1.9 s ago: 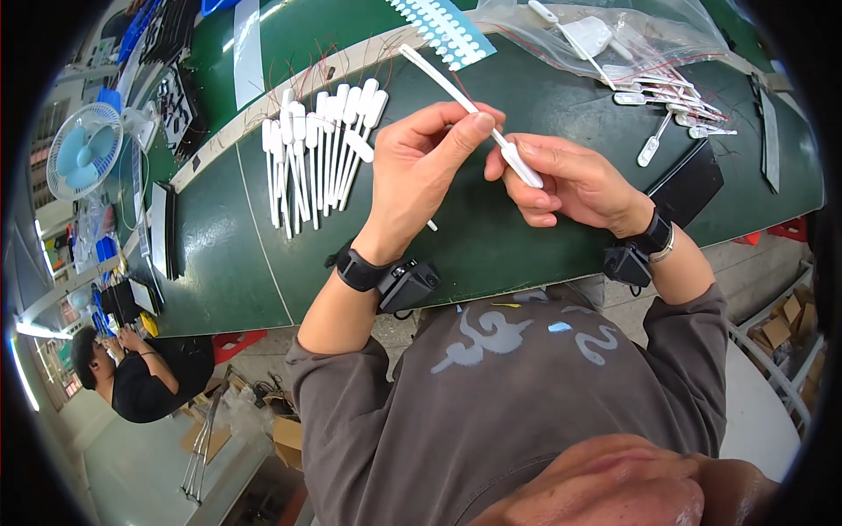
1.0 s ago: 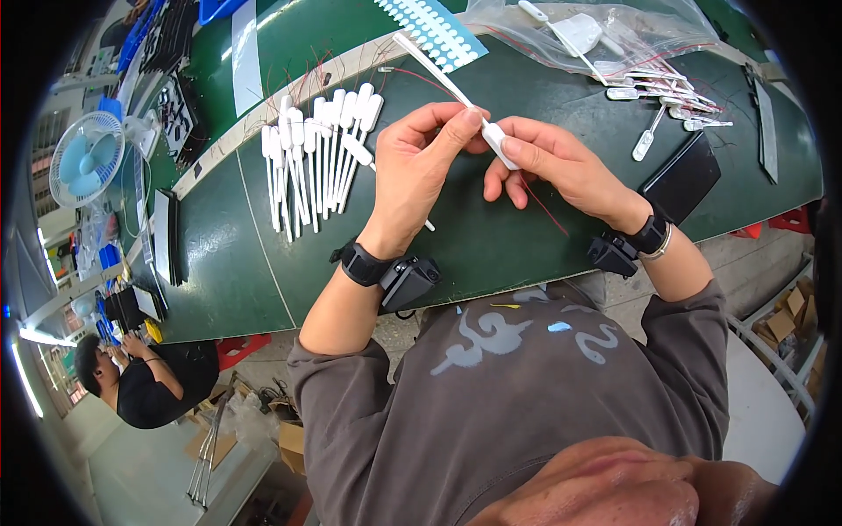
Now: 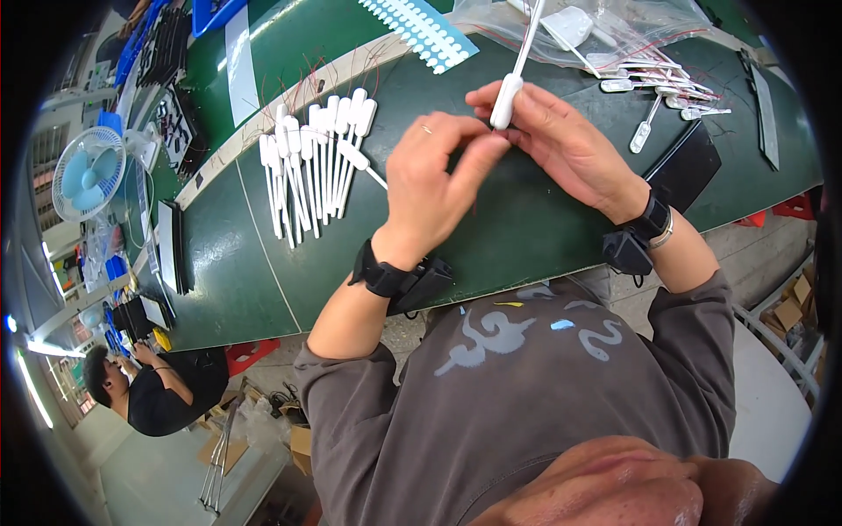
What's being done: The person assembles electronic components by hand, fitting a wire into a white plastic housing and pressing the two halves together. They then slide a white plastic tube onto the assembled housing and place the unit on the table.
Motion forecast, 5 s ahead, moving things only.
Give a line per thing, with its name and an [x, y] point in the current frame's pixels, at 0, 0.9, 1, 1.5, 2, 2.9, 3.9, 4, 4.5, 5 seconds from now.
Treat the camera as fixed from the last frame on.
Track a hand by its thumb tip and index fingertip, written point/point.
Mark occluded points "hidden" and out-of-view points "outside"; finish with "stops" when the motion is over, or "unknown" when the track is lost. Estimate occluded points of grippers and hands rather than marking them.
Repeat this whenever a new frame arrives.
white plastic housing with wires: [521, 59] [555, 118] [553, 117] [541, 105] [532, 87] [491, 88] [473, 105] [473, 104] [474, 107] [473, 113]
left hand: [486, 135]/[474, 126] [511, 163]/[486, 154] [514, 166]/[489, 157] [503, 151]/[480, 140] [488, 144]/[483, 140] [444, 111]/[447, 105] [389, 89]/[403, 84] [389, 91]/[402, 80] [399, 91]/[411, 84] [395, 89]/[407, 90]
right hand: [526, 92]/[479, 96] [522, 157]/[502, 137] [523, 162]/[503, 141] [522, 136]/[496, 120] [532, 101]/[492, 104] [525, 109]/[485, 122] [511, 119]/[496, 139] [511, 118]/[496, 141] unknown

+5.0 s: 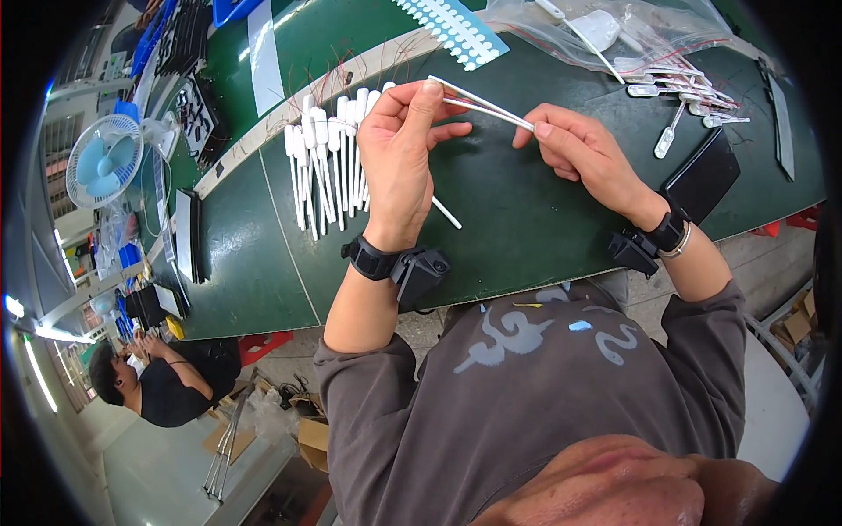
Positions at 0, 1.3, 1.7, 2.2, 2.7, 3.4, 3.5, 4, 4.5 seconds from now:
white plastic housing with wires: [505, 113] [506, 125] [508, 123] [515, 123] [541, 159] [557, 156] [559, 161] [554, 170] [541, 136]
left hand: [429, 85]/[439, 87] [460, 93]/[442, 93] [449, 89]/[450, 93] [448, 89]/[467, 87] [483, 105]/[496, 118] [497, 119]/[510, 107] [502, 129]/[512, 114] [508, 144]/[512, 133] [509, 143]/[505, 125]
right hand: [539, 125]/[523, 144] [529, 139]/[542, 159] [530, 137]/[544, 156] [535, 130]/[543, 159] [531, 135]/[533, 169] [543, 130]/[559, 161] [546, 134]/[564, 164] [544, 150]/[557, 186] [545, 148]/[546, 137]

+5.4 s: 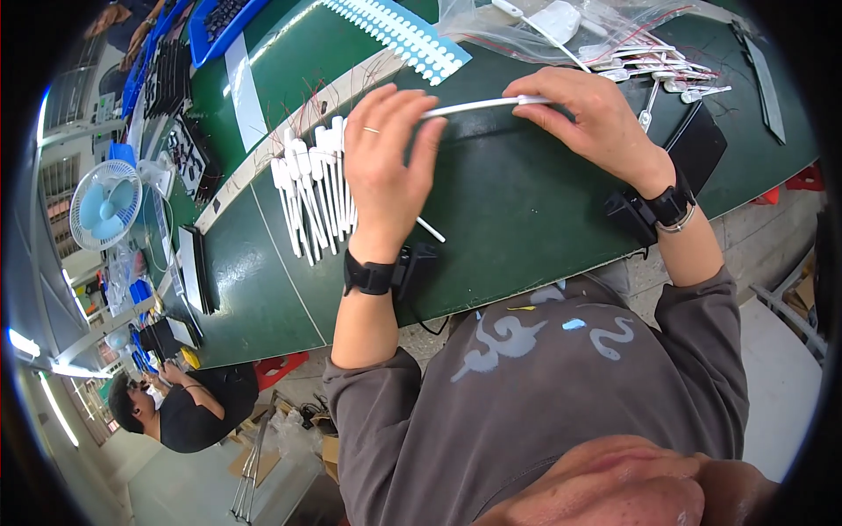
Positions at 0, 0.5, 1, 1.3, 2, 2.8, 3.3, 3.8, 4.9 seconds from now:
white plastic housing with wires: [484, 104] [486, 137] [467, 121] [482, 132] [320, 192] hidden hidden hidden hidden
white plastic housing with wires: [422, 224] [422, 224] [422, 224] [422, 224] [422, 224] [317, 169] hidden hidden hidden
white plastic housing half: hidden hidden hidden hidden hidden hidden hidden [653, 63] [635, 54]
left hand: [432, 120]/[424, 106] [474, 146]/[473, 136] [454, 128]/[476, 132] [470, 140]/[491, 147] [332, 189]/[336, 194] [317, 183]/[305, 189] [405, 151]/[392, 148] [591, 157]/[590, 149] [591, 72]/[575, 60]
right hand: [526, 115]/[516, 95] [511, 138]/[497, 121] [523, 90]/[502, 77] [516, 98]/[491, 93] [533, 81]/[511, 88] [502, 140]/[489, 143] [527, 173]/[515, 165] [709, 150]/[701, 137] [731, 145]/[720, 132]

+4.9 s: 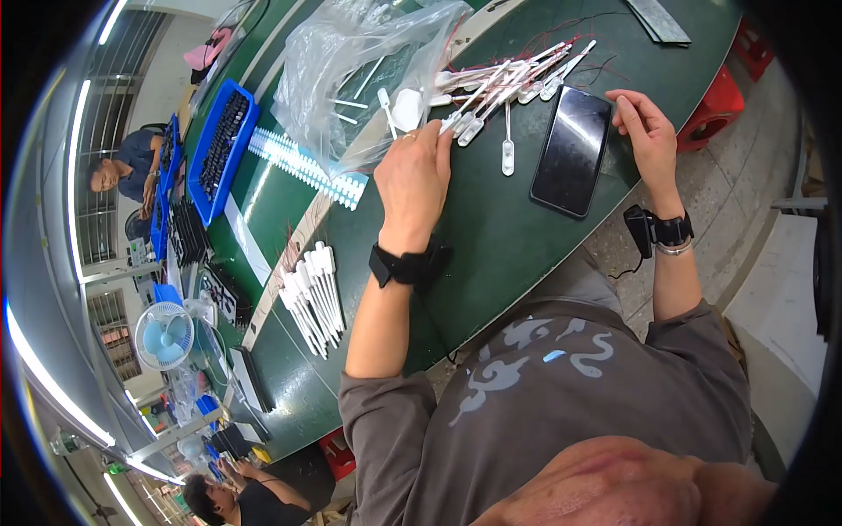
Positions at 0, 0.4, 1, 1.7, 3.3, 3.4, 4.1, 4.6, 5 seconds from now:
white plastic housing half: [474, 99] [477, 155] [469, 161] stops
white housing half with red and black wires: hidden hidden [467, 75] [433, 198] [428, 265] [428, 264] [420, 222] [419, 217] [421, 238]
left hand: [452, 139]/[439, 135] [453, 180]/[442, 171] [445, 98]/[442, 93] [381, 243]/[383, 230] [408, 252]/[411, 247] [408, 252]/[411, 248] [367, 243]/[377, 239] [355, 242]/[364, 238] [323, 246]/[310, 235]
right hand: [622, 102]/[608, 96] [617, 96]/[605, 89] [528, 95]/[519, 86] [432, 190]/[415, 202] [437, 224]/[425, 193] [437, 224]/[425, 193] [458, 180]/[445, 157] [462, 179]/[447, 170] [454, 198]/[442, 192]

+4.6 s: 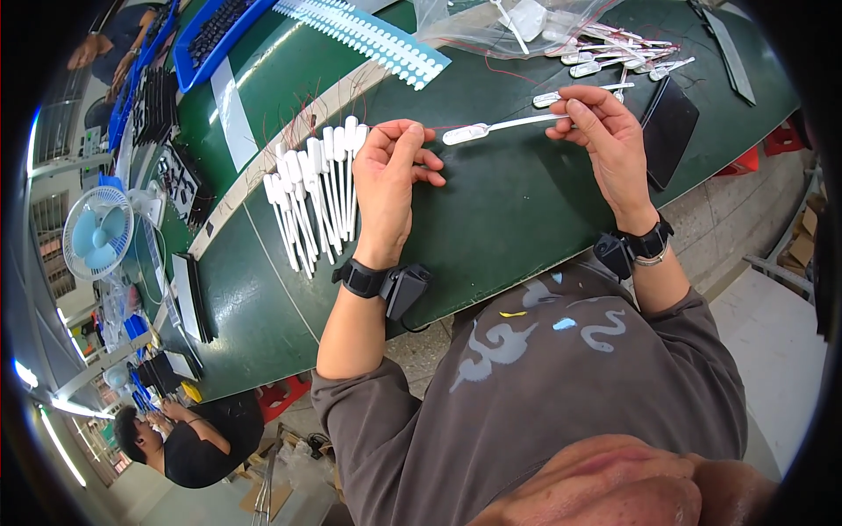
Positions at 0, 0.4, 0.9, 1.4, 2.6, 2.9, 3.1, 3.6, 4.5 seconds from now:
white housing half with red and black wires: [510, 124] [502, 148] [501, 168] [509, 155] [522, 161] [518, 163] stops
left hand: [412, 127]/[420, 129] [374, 117]/[356, 100] [470, 167]/[472, 160] [464, 171]/[464, 166] [507, 170]/[505, 164] [499, 172]/[496, 166] stops
right hand: [577, 104]/[558, 90] [563, 119]/[545, 108] [553, 134]/[535, 126] [566, 119]/[549, 111] unknown

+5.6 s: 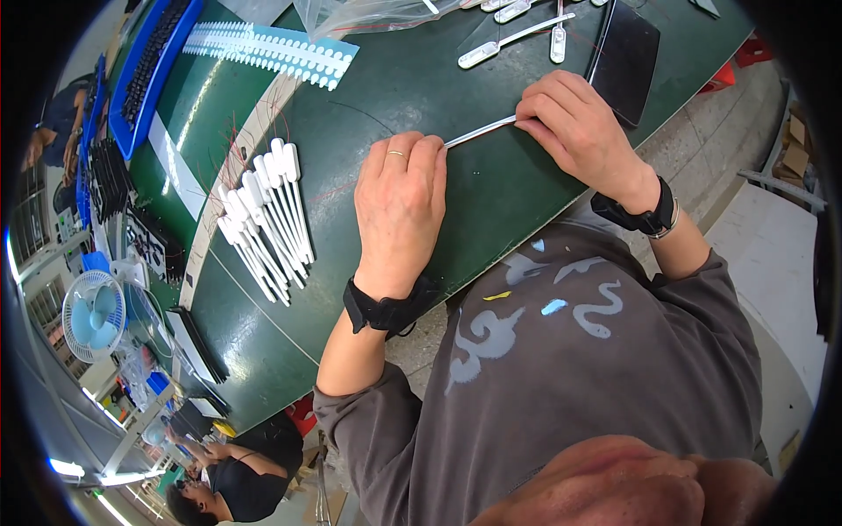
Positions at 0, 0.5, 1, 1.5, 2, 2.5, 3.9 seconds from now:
white housing half with red and black wires: [458, 141] [457, 142] [457, 141] [459, 144] [445, 140] [478, 135] [452, 145]
right hand: [530, 123]/[533, 112] [533, 124]/[520, 114] [540, 130]/[516, 117] [545, 140]/[510, 126] [524, 160]/[483, 135] [526, 154]/[479, 138] [491, 175]/[453, 144]

